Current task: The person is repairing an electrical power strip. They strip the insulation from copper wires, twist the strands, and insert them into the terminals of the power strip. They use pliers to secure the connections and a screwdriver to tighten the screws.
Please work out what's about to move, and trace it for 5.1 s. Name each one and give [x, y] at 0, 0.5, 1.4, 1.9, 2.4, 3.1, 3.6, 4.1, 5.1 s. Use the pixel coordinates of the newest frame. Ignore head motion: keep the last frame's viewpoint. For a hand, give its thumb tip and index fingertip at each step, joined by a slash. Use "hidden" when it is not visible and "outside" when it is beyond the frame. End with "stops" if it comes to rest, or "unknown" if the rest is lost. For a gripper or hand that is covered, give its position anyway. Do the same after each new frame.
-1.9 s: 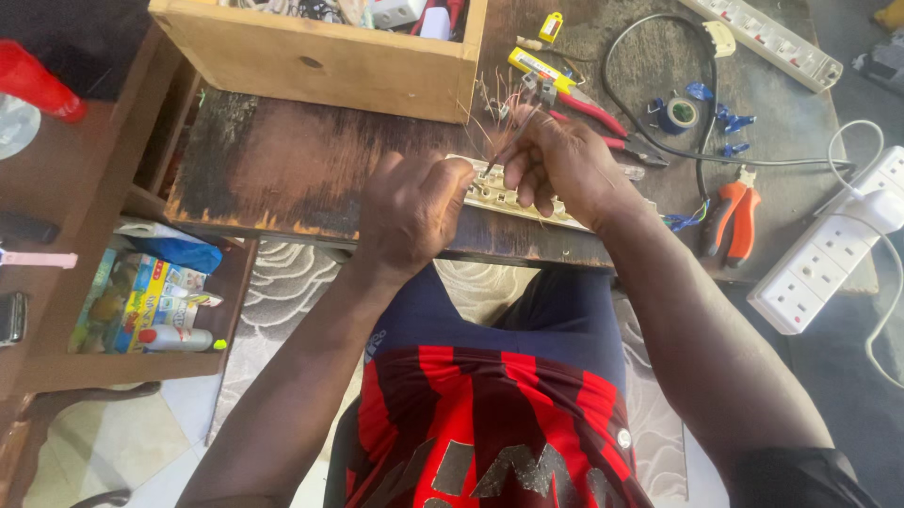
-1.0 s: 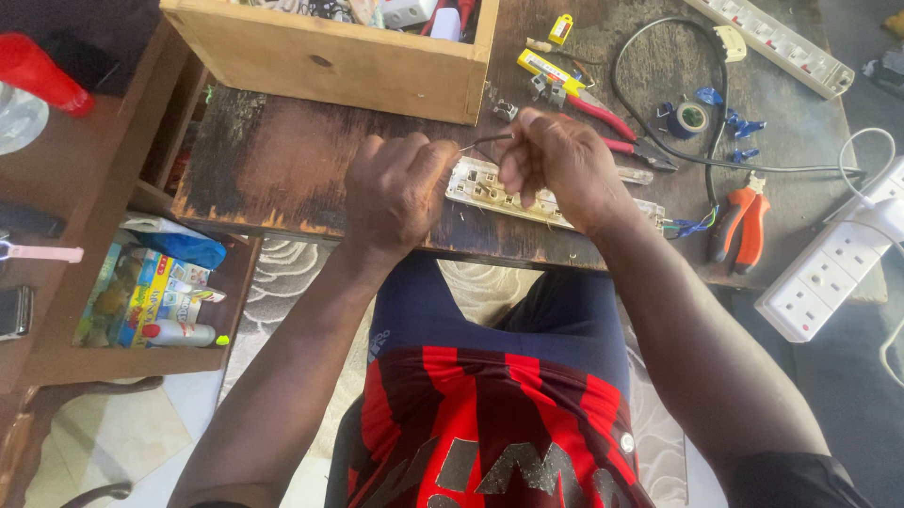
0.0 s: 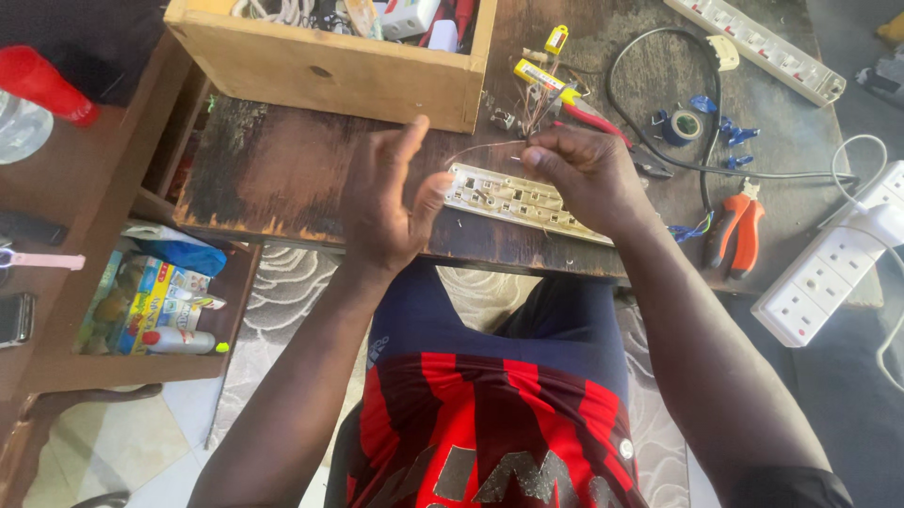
frayed copper wire with dark insulation: [530, 130] [538, 132] [545, 139] [535, 138] [534, 130] [513, 138] [502, 138] [505, 135] [518, 132]
orange-handled cutting pliers: [737, 226] [737, 226] [737, 226] [737, 226] [737, 226] [737, 226] [737, 226] [749, 216] [775, 197]
left hand: [446, 171]/[419, 119] [473, 161]/[468, 163] [502, 160]/[499, 156] [459, 142]/[473, 190] [523, 149]/[533, 136] [529, 145]/[532, 149] [522, 138]/[526, 140] [516, 146]/[521, 125] [526, 133]/[532, 123]
right hand: [528, 158]/[526, 154] [536, 169]/[536, 161] [547, 167]/[544, 171] [539, 172]/[542, 164] [550, 153]/[536, 156] [538, 165]/[544, 142] [556, 153]/[551, 147] [657, 169]/[688, 155] [780, 204]/[789, 195]

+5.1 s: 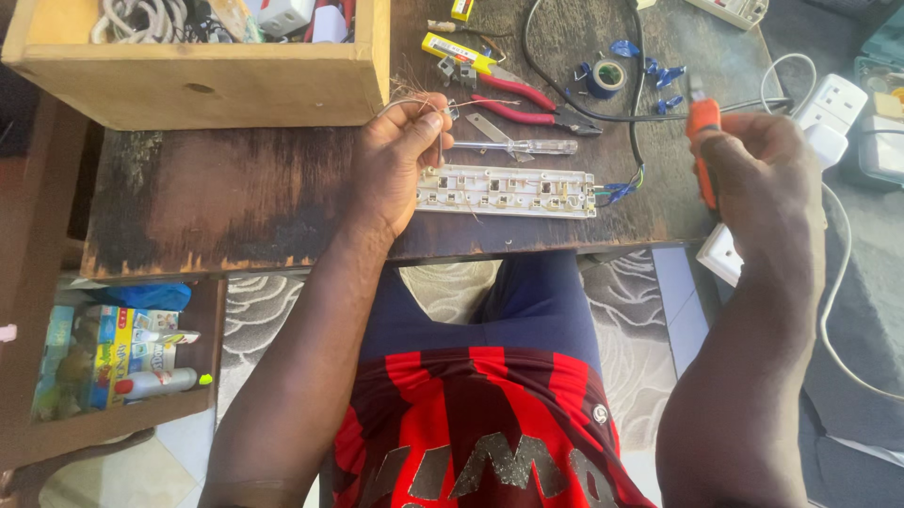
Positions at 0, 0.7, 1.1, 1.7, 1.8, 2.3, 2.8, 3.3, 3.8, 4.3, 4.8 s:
frayed copper wire with dark insulation: [431, 119] [321, 117] [280, 127] [272, 132] [273, 132] [283, 134] [285, 165] [297, 146] [300, 157] [303, 169] [303, 169]
single thin copper strand: hidden hidden hidden hidden hidden hidden [313, 145] [326, 168] [393, 132] [507, 135] [550, 143]
orange-handled cutting pliers: [705, 138] [404, 154] [346, 156] [331, 167] [334, 168] [318, 177] [305, 188] [321, 207] [407, 190] [704, 142] [678, 161]
left hand: [437, 117]/[445, 106] [339, 134]/[346, 116] [302, 144]/[309, 126] [296, 151]/[305, 130] [297, 151]/[308, 131] [297, 153]/[305, 137] [283, 164]/[284, 150] [277, 157]/[263, 140] [384, 151]/[386, 152] [485, 158]/[483, 152] [526, 167]/[522, 164]
right hand: [707, 146]/[719, 133] [424, 184]/[439, 161] [384, 190]/[375, 150] [362, 200]/[364, 165] [363, 198]/[368, 168] [330, 204]/[357, 183] [303, 207]/[342, 197] [320, 231]/[355, 237] [404, 218]/[438, 205] [669, 157]/[698, 180] [656, 164]/[677, 176]

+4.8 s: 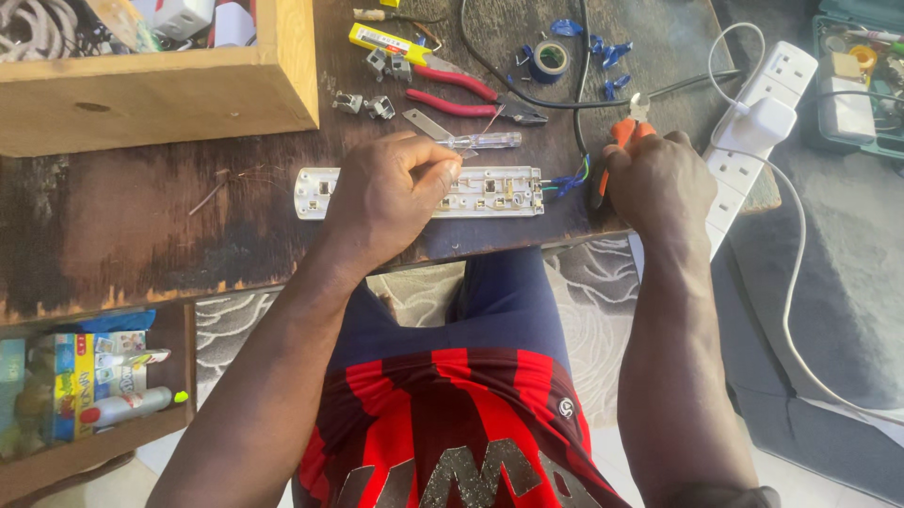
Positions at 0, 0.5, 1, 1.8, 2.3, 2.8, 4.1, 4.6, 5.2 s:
single thin copper strand: [477, 138] [487, 171] [472, 173] [466, 187] [449, 176] [442, 178] [438, 161] [432, 185] [420, 193]
left hand: [453, 167]/[451, 163] [491, 173]/[480, 172] [453, 175]/[446, 172] [453, 188]/[446, 178] [438, 180]/[427, 171] [431, 179]/[419, 179] [431, 182]/[419, 171] [418, 192]/[409, 175] [398, 184]/[406, 197]
right hand: [606, 145]/[631, 154] [499, 155]/[493, 140] [498, 148]/[482, 150] [471, 204]/[457, 187] [459, 189]/[457, 181] [450, 194]/[446, 170] [457, 172]/[453, 157] [449, 177]/[441, 195] [441, 192]/[446, 191]

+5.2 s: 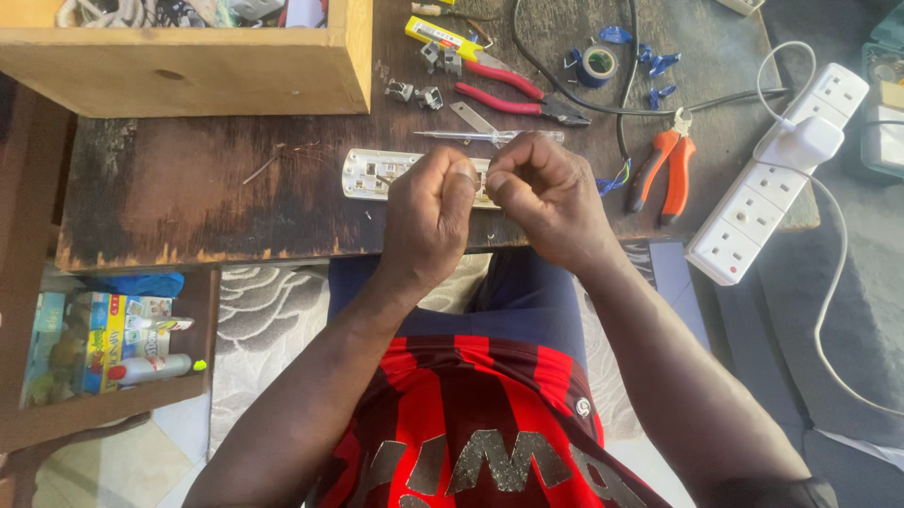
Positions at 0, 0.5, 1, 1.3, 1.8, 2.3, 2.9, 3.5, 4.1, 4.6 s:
single thin copper strand: [482, 179] [512, 191] [495, 199] [479, 192] [506, 192] [488, 194] [473, 191] [485, 186] stops
left hand: [463, 168]/[467, 182] [486, 206]/[484, 178] [479, 189]/[469, 191] [463, 191]/[463, 207] [493, 203]/[493, 185] [484, 189]/[471, 190] [453, 203]/[453, 187] [473, 182]/[470, 182] [475, 189]/[468, 183] [477, 192]/[467, 189]
right hand: [501, 180]/[505, 180] [516, 173]/[503, 185] [497, 182]/[492, 189] [493, 190]/[497, 188] [514, 177]/[508, 186] [497, 183]/[497, 191] [493, 188]/[492, 193] [499, 194]/[489, 188] [495, 193]/[493, 186] [497, 190]/[497, 181]

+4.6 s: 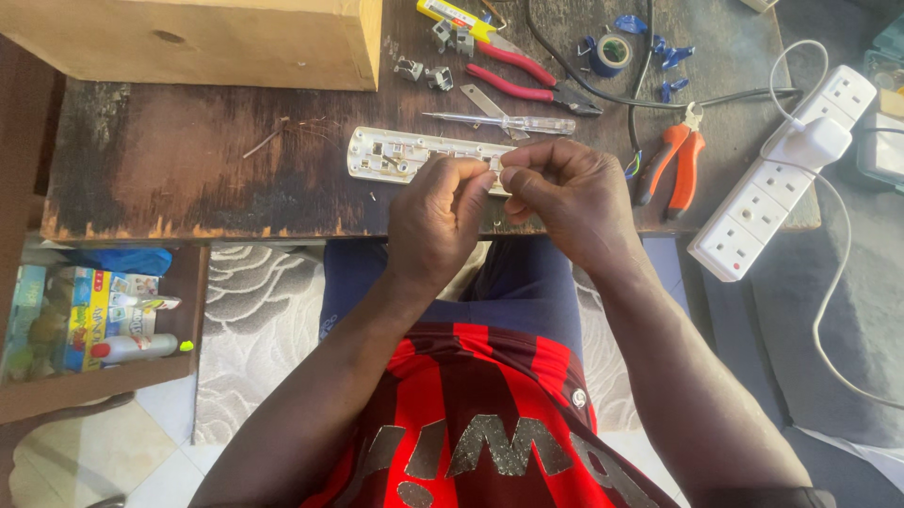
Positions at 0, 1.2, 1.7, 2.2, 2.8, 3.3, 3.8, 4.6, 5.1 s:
single thin copper strand: [497, 172] [502, 180] [498, 178] [496, 177] [496, 177] [498, 175] [523, 156] [559, 129] [558, 124]
left hand: [490, 175]/[480, 172] [489, 195]/[497, 175] [494, 201]/[490, 185] [495, 193]/[485, 172] [496, 189]/[485, 179] [498, 186]/[489, 177] [515, 164]/[522, 163] [544, 135]/[551, 113] [548, 129]/[541, 127]
right hand: [509, 174]/[509, 165] [511, 184]/[511, 171] [509, 171]/[514, 160] [503, 174]/[512, 163] [505, 179]/[511, 167] [510, 178]/[518, 165] [530, 162]/[533, 147] [580, 139]/[581, 126] [602, 114]/[594, 101]

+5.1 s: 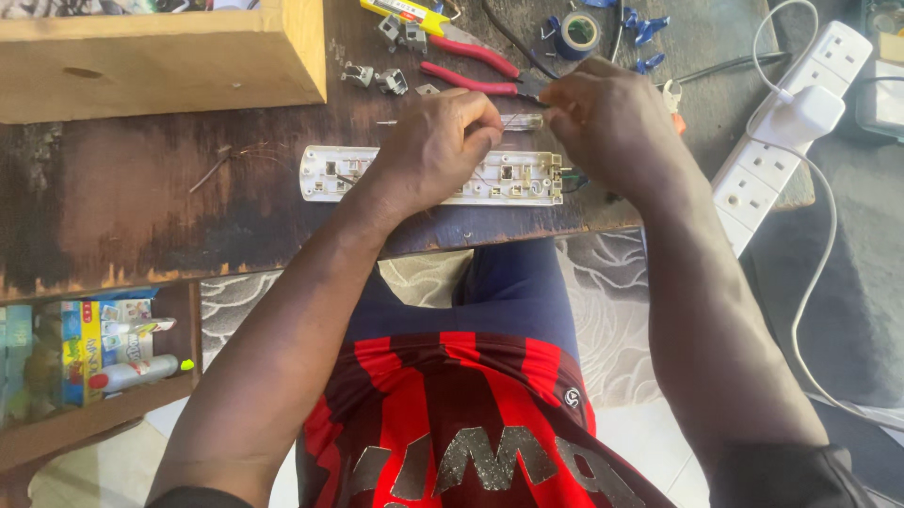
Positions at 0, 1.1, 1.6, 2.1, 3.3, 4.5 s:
single thin copper strand: [506, 124] [500, 116] [509, 111] [513, 117] [521, 132] [516, 147]
clear tester screwdriver: [473, 123] [610, 77] [576, 72] [548, 80] [582, 79] [548, 83]
left hand: [495, 132]/[489, 129] [497, 121]/[492, 119] [507, 126]/[506, 125] [510, 129]/[505, 127] [520, 137]/[516, 134] [503, 131]/[508, 117]
right hand: [552, 108]/[543, 94] outside outside/[600, 19] outside/[574, 29] outside [551, 138]/[554, 131]

